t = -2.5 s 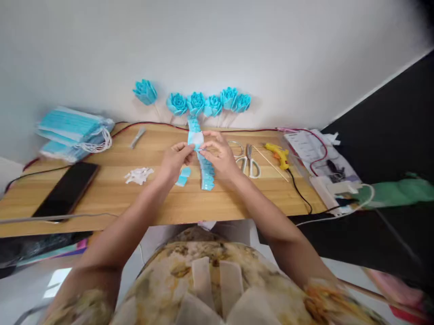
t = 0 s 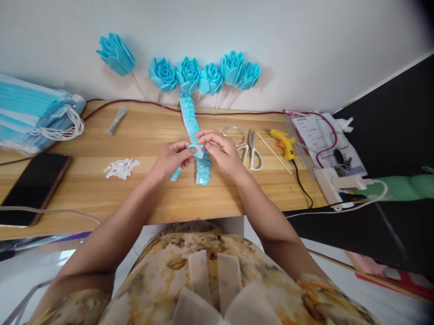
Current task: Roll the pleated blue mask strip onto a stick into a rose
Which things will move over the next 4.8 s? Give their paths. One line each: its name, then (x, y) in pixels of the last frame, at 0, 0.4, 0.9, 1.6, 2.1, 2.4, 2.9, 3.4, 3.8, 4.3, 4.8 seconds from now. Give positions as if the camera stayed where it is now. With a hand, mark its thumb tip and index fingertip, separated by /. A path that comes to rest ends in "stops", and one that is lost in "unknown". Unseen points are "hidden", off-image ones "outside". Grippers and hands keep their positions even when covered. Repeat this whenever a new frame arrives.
small blue and white mask fabric square: (197, 150) (197, 144) (196, 147) (199, 147) (196, 146) (196, 144) (196, 150) (194, 150) (189, 142) (195, 144) (196, 144)
left hand: (199, 150)/(191, 157) (198, 149)/(188, 158) (194, 152)/(191, 159) (203, 151)/(191, 159) (195, 146)/(188, 154) (196, 146)/(189, 155) (200, 148)/(190, 156) (199, 143)/(188, 155) (189, 136)/(183, 149) (197, 144)/(190, 153) (197, 142)/(192, 152)
right hand: (204, 143)/(197, 145) (209, 131)/(201, 126) (197, 148)/(193, 136) (199, 149)/(193, 137) (205, 137)/(199, 128) (200, 145)/(198, 137) (201, 143)/(199, 144) (200, 145)/(196, 146) (203, 150)/(191, 140) (201, 142)/(202, 145) (199, 143)/(203, 148)

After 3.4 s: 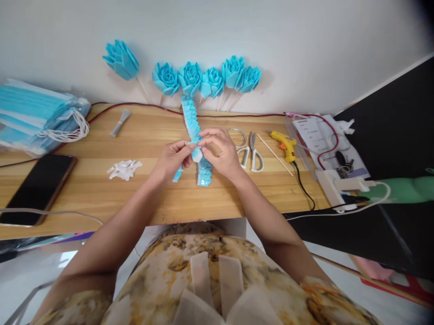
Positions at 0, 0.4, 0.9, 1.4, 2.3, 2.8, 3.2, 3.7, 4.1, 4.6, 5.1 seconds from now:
small blue and white mask fabric square: (196, 152) (191, 144) (197, 145) (198, 145) (195, 147) (191, 145) (192, 141) stops
left hand: (201, 144)/(191, 156) (192, 138)/(186, 151) (199, 145)/(192, 155) (199, 144)/(194, 153) (202, 151)/(195, 150) (193, 145)/(185, 148) (195, 146)/(187, 148) (196, 148)/(189, 149) (198, 145)/(189, 149) (199, 149)/(191, 151) (196, 147)/(191, 150)

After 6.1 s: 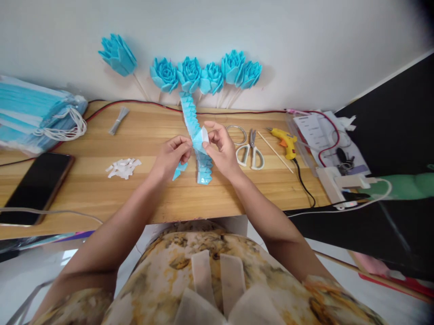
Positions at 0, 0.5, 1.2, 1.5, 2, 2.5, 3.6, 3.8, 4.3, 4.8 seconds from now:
small blue and white mask fabric square: (200, 139) (198, 140) (198, 141) (198, 143) (198, 142) (201, 141) (194, 141) stops
left hand: (196, 142)/(189, 149) (186, 130)/(190, 143) (193, 142)/(189, 153) (190, 142)/(189, 151) (197, 140)/(192, 151) (193, 139)/(192, 142) (195, 144)/(186, 150) (193, 141)/(184, 148) (196, 144)/(187, 148) (197, 146)/(188, 148)
right hand: (200, 141)/(204, 124) (199, 143)/(202, 125) (198, 144)/(199, 127) (202, 140)/(199, 126) (198, 142)/(199, 125) (201, 139)/(204, 122) (206, 137)/(205, 122) (202, 144)/(197, 135) (196, 147)/(195, 146) (196, 147)/(195, 129)

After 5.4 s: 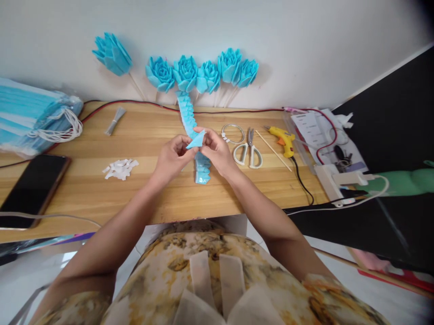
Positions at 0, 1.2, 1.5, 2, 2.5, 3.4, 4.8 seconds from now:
left hand: (200, 150)/(193, 147) (194, 149)/(188, 153) (197, 151)/(191, 155) (194, 150)/(188, 154) (193, 148)/(187, 152) (195, 149)/(190, 151) (196, 148)/(188, 155)
right hand: (195, 147)/(193, 130) (206, 133)/(202, 123) (198, 143)/(199, 143) (201, 143)/(195, 144) (202, 143)/(193, 144) (199, 144)/(197, 143) (199, 142)/(195, 133)

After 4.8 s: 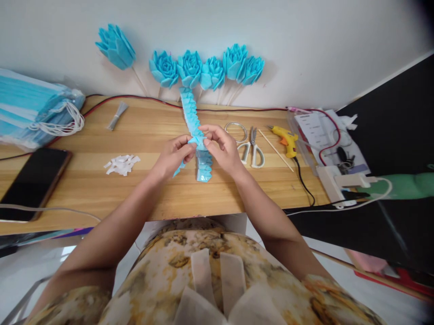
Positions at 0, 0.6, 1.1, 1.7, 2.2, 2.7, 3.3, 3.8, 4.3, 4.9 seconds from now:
left hand: (199, 146)/(190, 152) (198, 146)/(190, 152) (197, 144)/(190, 151) (195, 144)/(189, 149) (197, 149)/(193, 153) (201, 151)/(196, 154) (200, 149)/(195, 151) (199, 140)/(191, 151) (207, 149)/(200, 150) (200, 149)/(192, 151)
right hand: (202, 140)/(198, 131) (202, 142)/(195, 132) (201, 142)/(196, 131) (205, 135)/(199, 128) (202, 145)/(195, 132) (205, 150)/(194, 138) (205, 139)/(199, 125) (204, 139)/(198, 124) (204, 136)/(201, 122) (211, 132)/(201, 122)

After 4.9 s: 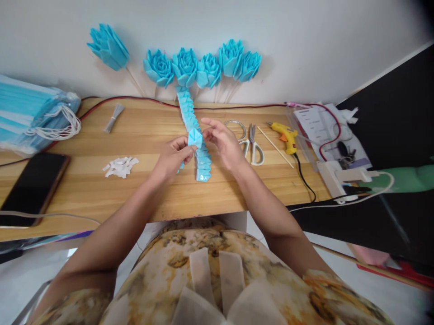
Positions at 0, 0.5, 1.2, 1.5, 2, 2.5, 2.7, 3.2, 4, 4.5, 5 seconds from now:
left hand: (198, 148)/(190, 151) (201, 150)/(193, 154) (193, 143)/(188, 148) (191, 141)/(187, 146) (196, 144)/(189, 149) (194, 143)/(188, 149) (195, 143)/(188, 148) (193, 142)/(186, 149) (200, 145)/(191, 150) (196, 142)/(187, 150) (193, 145)/(186, 153)
right hand: (209, 131)/(199, 122) (198, 146)/(191, 129) (213, 125)/(203, 119) (216, 123)/(209, 117) (241, 109)/(234, 105) (240, 142)/(233, 138) (231, 141)/(229, 136) (233, 137)/(229, 139) (225, 134)/(218, 137) (205, 138)/(199, 146) (199, 136)/(197, 146)

